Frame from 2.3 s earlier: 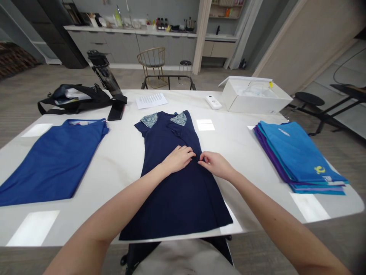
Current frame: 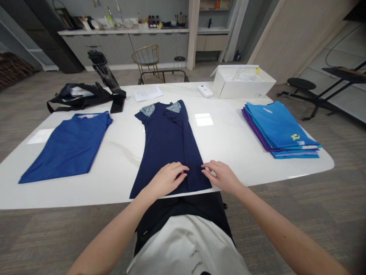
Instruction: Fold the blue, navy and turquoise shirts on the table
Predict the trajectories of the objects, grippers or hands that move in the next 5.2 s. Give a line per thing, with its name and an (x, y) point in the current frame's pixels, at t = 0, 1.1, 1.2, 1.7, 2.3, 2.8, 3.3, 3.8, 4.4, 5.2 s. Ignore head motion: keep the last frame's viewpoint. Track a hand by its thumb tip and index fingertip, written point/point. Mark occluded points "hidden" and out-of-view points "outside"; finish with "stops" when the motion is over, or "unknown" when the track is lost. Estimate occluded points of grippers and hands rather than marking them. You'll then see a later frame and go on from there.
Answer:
navy shirt with patterned shoulders: (168, 147) (172, 155) (172, 154) (172, 152) (170, 150) (170, 153) (170, 153) (171, 157) (169, 152) (173, 154)
left hand: (186, 175)/(190, 172) (171, 112)/(165, 111) (170, 112)/(166, 112) (165, 104)/(164, 103) (182, 115)/(180, 108) (193, 134)/(189, 125) (190, 142)/(192, 139) (142, 113)/(136, 111) (137, 112)/(137, 115) (171, 101)/(171, 100)
right hand: (204, 171)/(201, 168) (180, 103)/(179, 98) (180, 104)/(178, 100) (181, 103)/(181, 99) (181, 104)/(181, 103) (181, 110)/(179, 107) (179, 120)/(179, 117) (161, 109)/(161, 110) (153, 105)/(152, 105) (183, 100)/(184, 104)

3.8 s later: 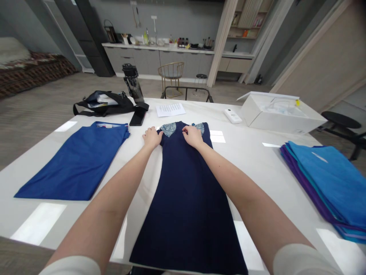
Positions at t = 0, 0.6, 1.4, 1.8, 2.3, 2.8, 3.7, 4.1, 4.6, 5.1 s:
navy shirt with patterned shoulders: (188, 195) (185, 186) (192, 196) (193, 197) (194, 197) (196, 197) (198, 201) (201, 204) (203, 204) (206, 210)
left hand: (162, 132)/(156, 128) (156, 130)/(156, 132) (197, 125)/(197, 124) (190, 133)/(189, 129) (192, 136)/(191, 130) (190, 168)/(189, 164) (170, 206)/(170, 200) (180, 217)/(177, 209) (185, 268)/(187, 253) (184, 265)/(191, 259)
right hand: (184, 131)/(183, 131) (175, 123)/(174, 123) (209, 124)/(208, 128) (203, 139)/(208, 142) (208, 136)/(210, 138) (194, 161)/(190, 160) (186, 182)/(183, 178) (185, 197)/(179, 192) (198, 223)/(189, 212) (211, 253)/(202, 245)

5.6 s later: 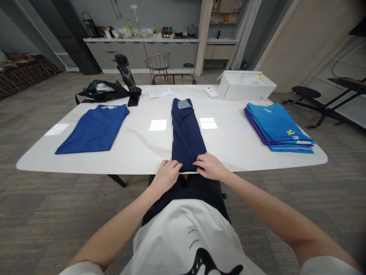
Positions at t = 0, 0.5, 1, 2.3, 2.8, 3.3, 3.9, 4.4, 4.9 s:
left hand: (177, 169)/(182, 166) (182, 151)/(185, 152) (185, 123)/(184, 124) (178, 97)/(178, 97) (183, 104)/(182, 104) (174, 102)/(173, 100) (175, 103)/(174, 97) (183, 108)/(185, 105) (184, 127)/(184, 120)
right hand: (197, 166)/(194, 165) (194, 150)/(195, 151) (192, 116)/(192, 117) (191, 98)/(192, 100) (190, 102)/(191, 104) (187, 103)/(190, 103) (188, 102)/(190, 100) (186, 103)/(187, 101) (188, 123)/(186, 118)

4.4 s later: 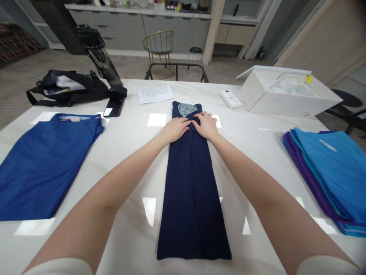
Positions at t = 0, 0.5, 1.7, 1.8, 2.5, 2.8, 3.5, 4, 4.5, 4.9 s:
navy shirt with patterned shoulders: (192, 185) (192, 185) (192, 185) (192, 185) (193, 201) (193, 207) (191, 160) (191, 151) (190, 136) (189, 139)
left hand: (188, 128)/(192, 121) (188, 168)/(189, 151) (149, 259)/(173, 253) (151, 262)/(171, 255) outside (169, 262)/(172, 254) (177, 149)/(172, 151) (173, 130)/(173, 131) unknown
right hand: (194, 119)/(195, 114) (195, 158)/(192, 146) (237, 258)/(220, 243) (238, 259)/(222, 246) outside/(229, 274) (234, 265)/(226, 259) (204, 152)/(211, 155) (207, 132)/(209, 136) (203, 111)/(204, 107) (190, 117)/(188, 110)

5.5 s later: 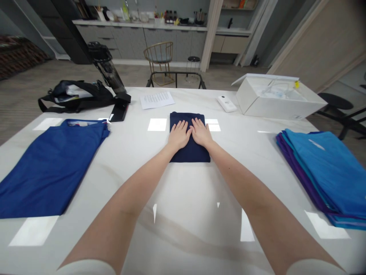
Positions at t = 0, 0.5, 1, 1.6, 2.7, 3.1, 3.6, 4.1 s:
navy shirt with patterned shoulders: (189, 141) (189, 141) (189, 141) (189, 141) (191, 161) (195, 190) (192, 179) (195, 181)
left hand: (190, 129)/(188, 123) (191, 147)/(192, 135) (188, 160)/(186, 146) (180, 174)/(179, 158) (171, 183)/(171, 183) (173, 213)/(172, 213) (182, 150)/(176, 145) (184, 150)/(181, 139)
right hand: (192, 127)/(192, 120) (192, 142)/(190, 132) (192, 157)/(192, 144) (198, 169)/(197, 156) (215, 184)/(214, 188) (219, 212)/(218, 214) (198, 150)/(205, 149) (204, 153)/(203, 143)

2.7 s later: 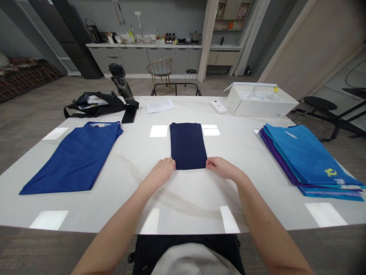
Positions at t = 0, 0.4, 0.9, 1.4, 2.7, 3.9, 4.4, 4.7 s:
navy shirt with patterned shoulders: (188, 146) (191, 163) (191, 164) (192, 163) outside (306, 150) (324, 149) (268, 130)
left hand: (174, 166)/(174, 168) (176, 185)/(175, 187) (182, 143)/(177, 140) (183, 140)/(180, 133) outside/(363, 141) unknown
right hand: (209, 167)/(208, 170) (212, 185)/(211, 187) (195, 143)/(201, 142) (199, 142)/(199, 136) outside (312, 137)/(310, 132) (319, 143)/(320, 139) (263, 155)/(258, 154)

